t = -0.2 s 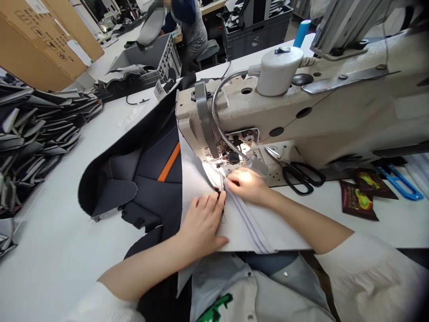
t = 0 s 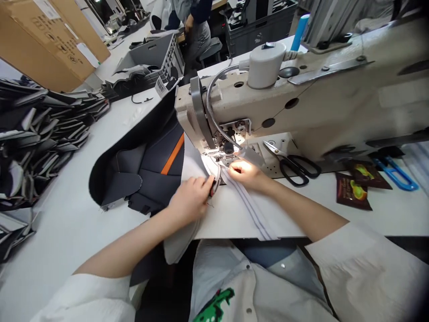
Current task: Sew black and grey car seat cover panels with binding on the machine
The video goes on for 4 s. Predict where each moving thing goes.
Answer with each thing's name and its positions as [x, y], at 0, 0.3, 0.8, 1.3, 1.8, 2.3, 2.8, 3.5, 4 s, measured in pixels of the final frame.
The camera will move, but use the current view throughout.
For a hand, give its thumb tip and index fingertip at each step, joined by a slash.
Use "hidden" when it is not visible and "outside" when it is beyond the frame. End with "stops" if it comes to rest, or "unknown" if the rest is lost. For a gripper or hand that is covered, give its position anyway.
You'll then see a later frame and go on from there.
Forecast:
black seat cover with orange stripe: [161, 174] [151, 169] [159, 171] [160, 176] [159, 174] [158, 175] [162, 173] stops
white striped binding tape: [253, 211] [243, 205] [251, 221] [253, 217] [254, 214] [251, 215] [257, 212] [261, 190] [272, 194]
curved grey and black panel: hidden hidden hidden hidden hidden [146, 115] [146, 115] [143, 118] [159, 143]
left hand: [200, 198]/[210, 179] [179, 167]/[191, 161] [201, 178]/[206, 183] [215, 200]/[219, 182] [214, 195]/[218, 180] [215, 187]/[217, 173] [219, 181]/[218, 171] [125, 138]/[119, 134] [170, 181]/[176, 178]
right hand: [228, 169]/[238, 174] [230, 172]/[231, 175] [201, 191]/[200, 188] unknown

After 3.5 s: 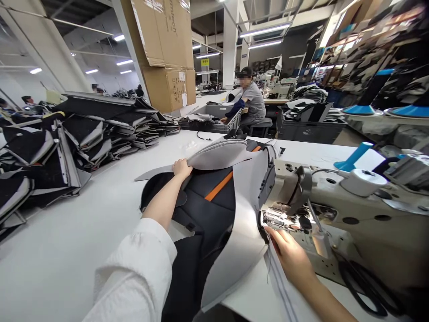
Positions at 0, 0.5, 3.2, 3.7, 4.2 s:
black seat cover with orange stripe: [204, 206] [204, 206] hidden hidden [221, 219]
white striped binding tape: [282, 284] [298, 301] [235, 283] stops
curved grey and black panel: [211, 157] [217, 182] hidden hidden hidden
left hand: [193, 164]/[189, 159] [215, 220]/[219, 219] unknown

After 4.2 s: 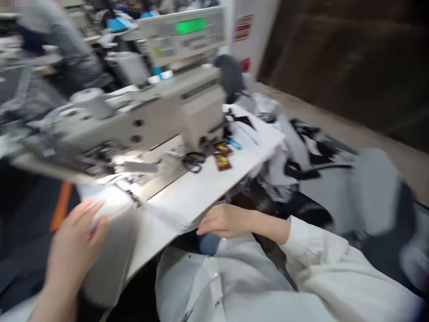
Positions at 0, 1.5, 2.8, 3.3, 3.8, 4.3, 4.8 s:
black seat cover with orange stripe: [54, 228] [37, 218] [32, 220] stops
white striped binding tape: [171, 217] [194, 213] [197, 208] [198, 210] [198, 211] [198, 214] [196, 214]
left hand: [106, 218]/[115, 203] [122, 209]/[129, 209] [127, 200]/[130, 194] [118, 201]/[124, 191] [122, 199]/[128, 190] [130, 203]/[128, 187] [127, 198]/[126, 184]
right hand: [211, 228]/[199, 234] [138, 182]/[136, 184] [140, 186]/[147, 186] [135, 188]/[144, 191] [133, 193]/[144, 196] [131, 186]/[129, 183] [133, 185]/[130, 182]

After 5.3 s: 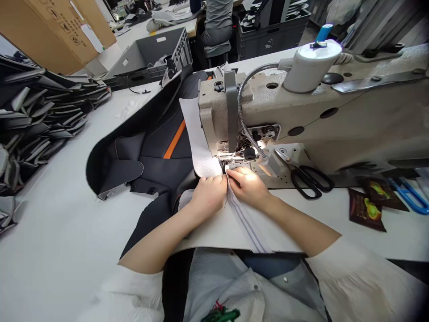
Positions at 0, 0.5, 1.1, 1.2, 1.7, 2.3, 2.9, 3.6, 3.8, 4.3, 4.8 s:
black seat cover with orange stripe: [163, 161] [163, 157] [164, 159] [163, 160] [161, 169] [161, 160] [165, 158] [163, 150] [164, 145] [165, 143] [158, 145]
white striped binding tape: [248, 225] [248, 223] [246, 220] [245, 220] [248, 223] [247, 224] [247, 223] [246, 219] [244, 216] [247, 217] [248, 215]
left hand: [218, 188]/[224, 179] [221, 179]/[224, 177] [204, 190]/[210, 180] [212, 194]/[213, 189] [225, 203]/[226, 187] [219, 215]/[227, 188] [215, 200]/[221, 189] [214, 187]/[220, 176] [213, 179]/[220, 167] stops
right hand: [231, 177]/[225, 173] [231, 175]/[225, 170] [234, 177]/[224, 173] [235, 177]/[225, 173] [231, 180]/[224, 177] [234, 173]/[229, 168] [232, 181]/[225, 178] [232, 179]/[224, 174] [233, 178]/[223, 171] [234, 179]/[222, 171] [278, 190]/[273, 176]

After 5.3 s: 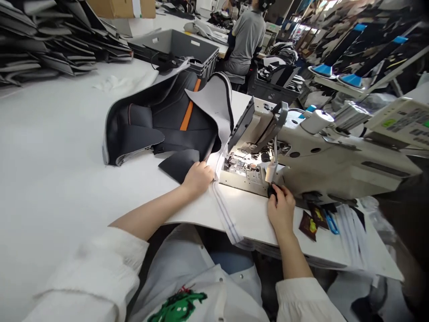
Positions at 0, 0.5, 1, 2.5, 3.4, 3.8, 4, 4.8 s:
black seat cover with orange stripe: [178, 128] [166, 138] [154, 133] [179, 132] [175, 133] [160, 151] [132, 182] hidden
white striped binding tape: [225, 215] [215, 218] [218, 215] [215, 210] [213, 241] hidden hidden hidden
black-handled scissors: [275, 188] [275, 206] [234, 206] [236, 210] [281, 193] [282, 189] stops
left hand: [207, 177]/[208, 179] [212, 196]/[211, 196] [211, 180]/[208, 183] [211, 176]/[207, 178] [175, 148]/[170, 139] [137, 168]/[131, 166] [97, 203]/[94, 207] unknown
right hand: [273, 197]/[273, 188] [275, 210]/[272, 196] [229, 207]/[225, 193] [239, 209]/[232, 197] [269, 204]/[265, 194] [212, 182]/[203, 164] [212, 179]/[205, 171] [211, 181]/[201, 178]

